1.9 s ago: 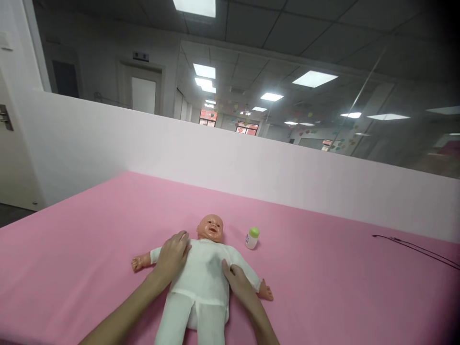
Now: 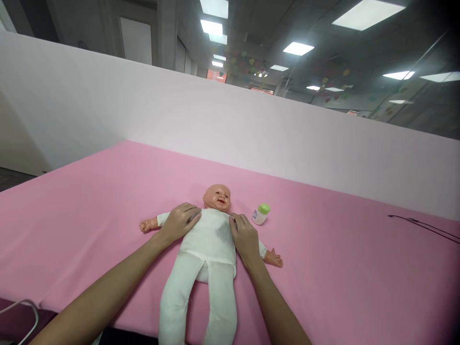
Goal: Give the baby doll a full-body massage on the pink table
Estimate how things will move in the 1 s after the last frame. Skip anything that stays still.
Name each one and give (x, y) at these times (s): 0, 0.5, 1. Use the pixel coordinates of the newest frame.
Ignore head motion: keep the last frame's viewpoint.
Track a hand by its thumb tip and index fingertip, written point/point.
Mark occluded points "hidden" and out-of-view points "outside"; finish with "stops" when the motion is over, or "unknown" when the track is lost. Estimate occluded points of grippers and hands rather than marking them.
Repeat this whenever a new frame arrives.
left hand: (198, 214)/(201, 214) (195, 211)/(194, 214) (196, 215)/(184, 223)
right hand: (233, 218)/(229, 218) (236, 218)/(231, 216) (229, 222)/(233, 240)

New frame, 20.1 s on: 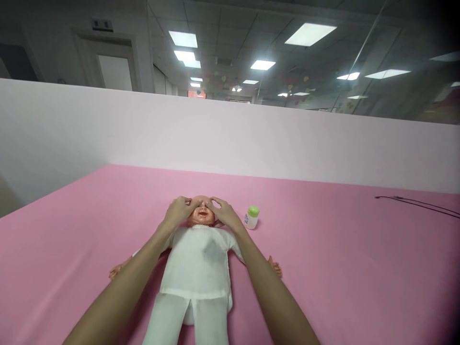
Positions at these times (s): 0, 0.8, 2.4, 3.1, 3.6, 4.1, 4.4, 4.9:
left hand: (202, 200)/(192, 213) (202, 216)/(196, 210) (193, 214)/(197, 209) (164, 247)/(157, 246) (150, 229)/(146, 220) (159, 214)/(153, 213) (177, 229)/(179, 219) (173, 222)/(177, 219)
right hand: (206, 200)/(209, 198) (203, 220)/(200, 200) (208, 223)/(208, 197) (234, 242)/(244, 252) (265, 261)/(273, 254) (248, 230)/(264, 212) (237, 229)/(238, 217) (231, 232)/(233, 233)

